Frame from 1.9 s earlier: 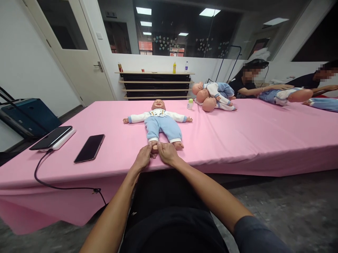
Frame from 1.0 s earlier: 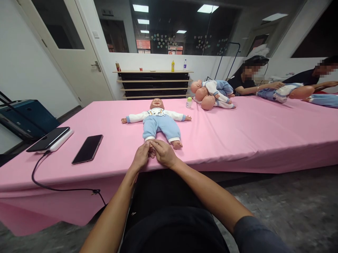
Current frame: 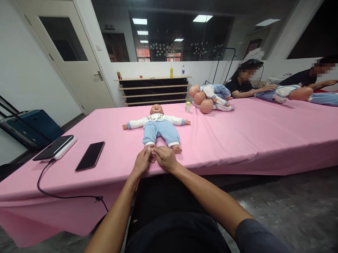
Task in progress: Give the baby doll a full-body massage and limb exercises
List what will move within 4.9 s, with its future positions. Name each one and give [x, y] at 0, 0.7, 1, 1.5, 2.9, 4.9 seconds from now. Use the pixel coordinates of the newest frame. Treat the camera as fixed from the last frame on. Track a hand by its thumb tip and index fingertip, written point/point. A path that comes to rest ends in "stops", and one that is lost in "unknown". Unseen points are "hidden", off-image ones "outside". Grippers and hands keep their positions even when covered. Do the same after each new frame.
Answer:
baby doll in white top and blue pants: [157, 125] [166, 123] [166, 123] [162, 123] [159, 128] [159, 121]
left hand: [150, 148]/[154, 145] [154, 149]/[151, 143] [148, 147]/[146, 144] [155, 155]/[152, 148] [151, 106]/[153, 109] [152, 133]/[156, 136]
right hand: [155, 153]/[152, 149] [157, 153]/[155, 148] [169, 155]/[166, 150] [188, 145]/[186, 140] unknown

